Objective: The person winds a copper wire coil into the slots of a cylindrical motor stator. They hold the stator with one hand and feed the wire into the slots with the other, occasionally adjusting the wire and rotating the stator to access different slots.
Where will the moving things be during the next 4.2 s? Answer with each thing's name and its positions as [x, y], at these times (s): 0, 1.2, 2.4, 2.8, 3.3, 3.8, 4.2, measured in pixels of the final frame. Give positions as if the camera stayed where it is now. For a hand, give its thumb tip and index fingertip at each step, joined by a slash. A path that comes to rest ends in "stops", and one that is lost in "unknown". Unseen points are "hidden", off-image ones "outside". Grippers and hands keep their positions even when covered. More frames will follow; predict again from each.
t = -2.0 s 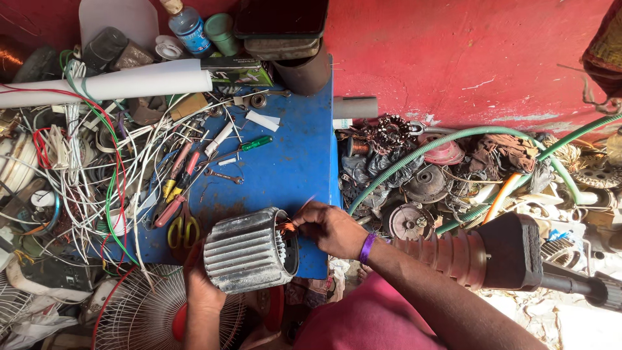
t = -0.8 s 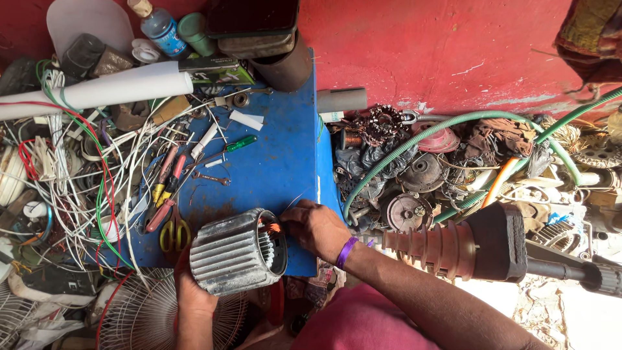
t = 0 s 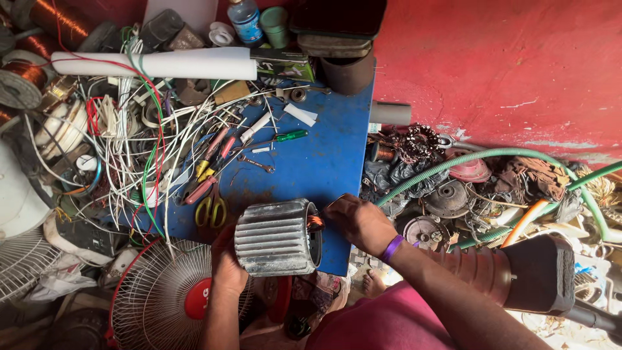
left hand: [239, 231]/[243, 221] [244, 233]/[249, 222] [249, 236]/[261, 232] [256, 236]/[264, 233] [260, 244]/[260, 229] [244, 240]/[248, 227] [243, 242]/[245, 228]
right hand: [330, 218]/[326, 210] [321, 217]/[315, 216] [340, 230]/[327, 218] [334, 234]/[324, 215] [328, 237]/[332, 213] [328, 237]/[341, 221] [323, 235]/[341, 230]

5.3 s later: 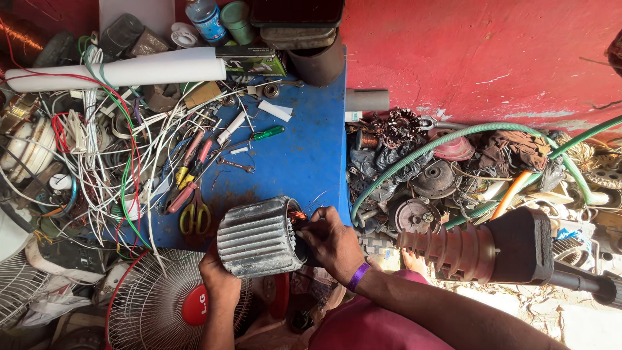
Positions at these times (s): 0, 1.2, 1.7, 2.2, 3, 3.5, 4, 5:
gray ribbed motor stator: [260, 237] [262, 236] [266, 233] [265, 234] [264, 237] [263, 236] [265, 242] [274, 220]
left hand: [222, 245]/[227, 233] [223, 242]/[226, 232] [226, 239]/[232, 229] [227, 240]/[233, 229] [245, 250]/[248, 240] [243, 244]/[242, 233] [260, 252]/[252, 235] [261, 215]/[264, 200]
right hand: [303, 233]/[317, 223] [302, 230]/[315, 211] [309, 233]/[301, 215] [306, 225]/[305, 216] [299, 231]/[294, 218] [302, 228]/[299, 220] [304, 240]/[296, 226] [290, 217]/[274, 199]

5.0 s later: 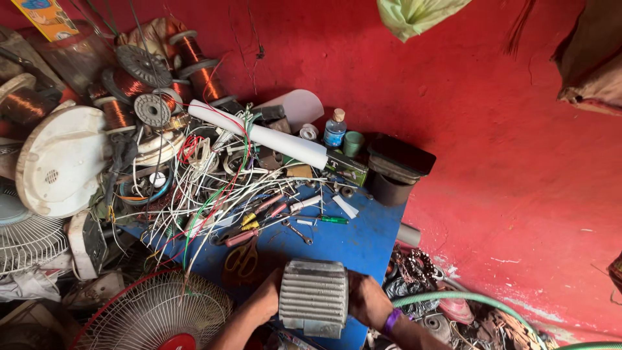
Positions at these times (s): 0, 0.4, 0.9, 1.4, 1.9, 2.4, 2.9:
gray ribbed motor stator: [314, 296] [314, 298] [313, 297] [314, 299] [317, 297] [325, 298] [335, 297]
left hand: [302, 286]/[307, 275] [300, 285]/[308, 284] [299, 284]/[308, 283] [300, 286]/[308, 283] [291, 291]/[299, 287] [272, 306]/[278, 300] [269, 305]/[274, 305]
right hand: [334, 299]/[327, 277] [335, 301]/[330, 284] [338, 301]/[329, 292] [343, 307]/[337, 277] [343, 308]/[339, 278] [349, 316]/[343, 279] [358, 314]/[352, 300]

